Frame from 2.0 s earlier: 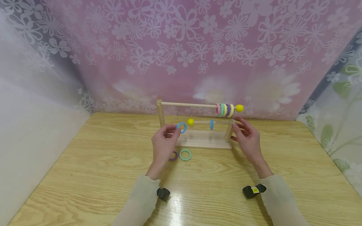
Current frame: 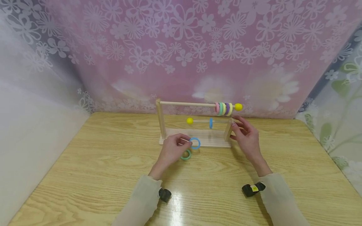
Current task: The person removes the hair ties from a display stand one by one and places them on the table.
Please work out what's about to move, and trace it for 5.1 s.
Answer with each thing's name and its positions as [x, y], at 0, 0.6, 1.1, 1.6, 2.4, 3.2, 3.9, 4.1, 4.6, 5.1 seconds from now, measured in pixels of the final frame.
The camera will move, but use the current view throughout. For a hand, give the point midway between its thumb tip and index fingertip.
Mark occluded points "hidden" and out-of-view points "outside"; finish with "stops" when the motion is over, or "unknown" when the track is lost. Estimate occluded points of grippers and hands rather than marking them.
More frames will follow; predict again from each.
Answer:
blue hair tie: [195, 144] [196, 148] [197, 151] [197, 153] stops
left hand: [195, 142] [196, 146] [198, 147] [199, 149] [196, 146] [199, 138] [204, 136] [205, 135] [206, 130] [208, 129]

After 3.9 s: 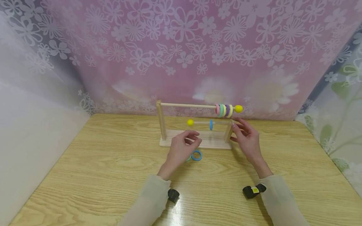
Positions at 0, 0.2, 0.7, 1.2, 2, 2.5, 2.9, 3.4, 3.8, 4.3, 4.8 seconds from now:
left hand: [204, 138] [205, 136] [206, 131] [209, 130] [213, 129] [214, 128] [216, 128] [215, 128] [214, 127] [213, 126] [210, 126]

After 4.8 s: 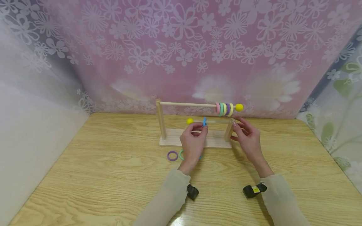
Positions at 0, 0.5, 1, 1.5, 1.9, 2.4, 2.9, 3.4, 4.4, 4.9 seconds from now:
blue hair tie: [205, 122] [202, 122] [199, 122] [196, 122] [194, 122] [190, 122] [185, 122] [181, 124] [185, 130] [189, 133]
left hand: [210, 125] [207, 125] [205, 125] [202, 125] [199, 125] [196, 125] [191, 126] [185, 126] [186, 130] [190, 132]

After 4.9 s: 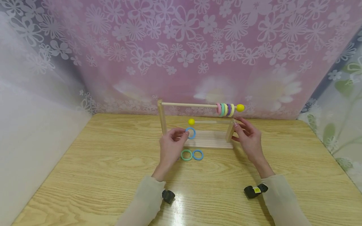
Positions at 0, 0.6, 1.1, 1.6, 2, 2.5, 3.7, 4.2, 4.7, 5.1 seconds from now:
blue hair tie: [191, 133] [196, 136] [201, 140] [205, 144] [208, 147] [210, 149] [210, 152] stops
left hand: [192, 132] [197, 134] [203, 138] [207, 141] [209, 144] [211, 145] [211, 149] [211, 150] [208, 143] [202, 138]

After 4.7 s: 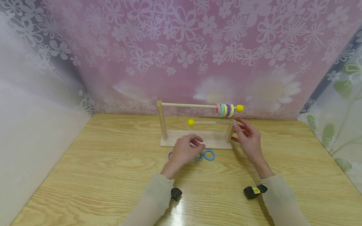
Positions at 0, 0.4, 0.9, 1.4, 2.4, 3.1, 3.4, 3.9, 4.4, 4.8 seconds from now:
left hand: [207, 144] [202, 138] [194, 131] [187, 123] [168, 109] [163, 101] stops

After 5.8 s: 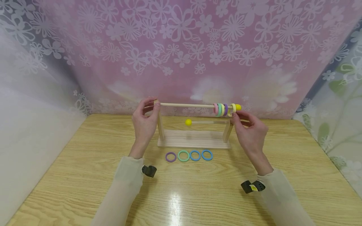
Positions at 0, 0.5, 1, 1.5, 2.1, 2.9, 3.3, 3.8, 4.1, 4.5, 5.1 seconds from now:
pale yellow hair tie: [234, 109] [235, 109] [237, 109] [239, 110] [245, 115] [245, 122] [241, 129] [235, 135] [233, 139] [230, 144] [227, 150]
right hand: [238, 113] [243, 111] [246, 110] [248, 111] [255, 116] [254, 123] [250, 130] [243, 135] [242, 138] [238, 142] [235, 147]

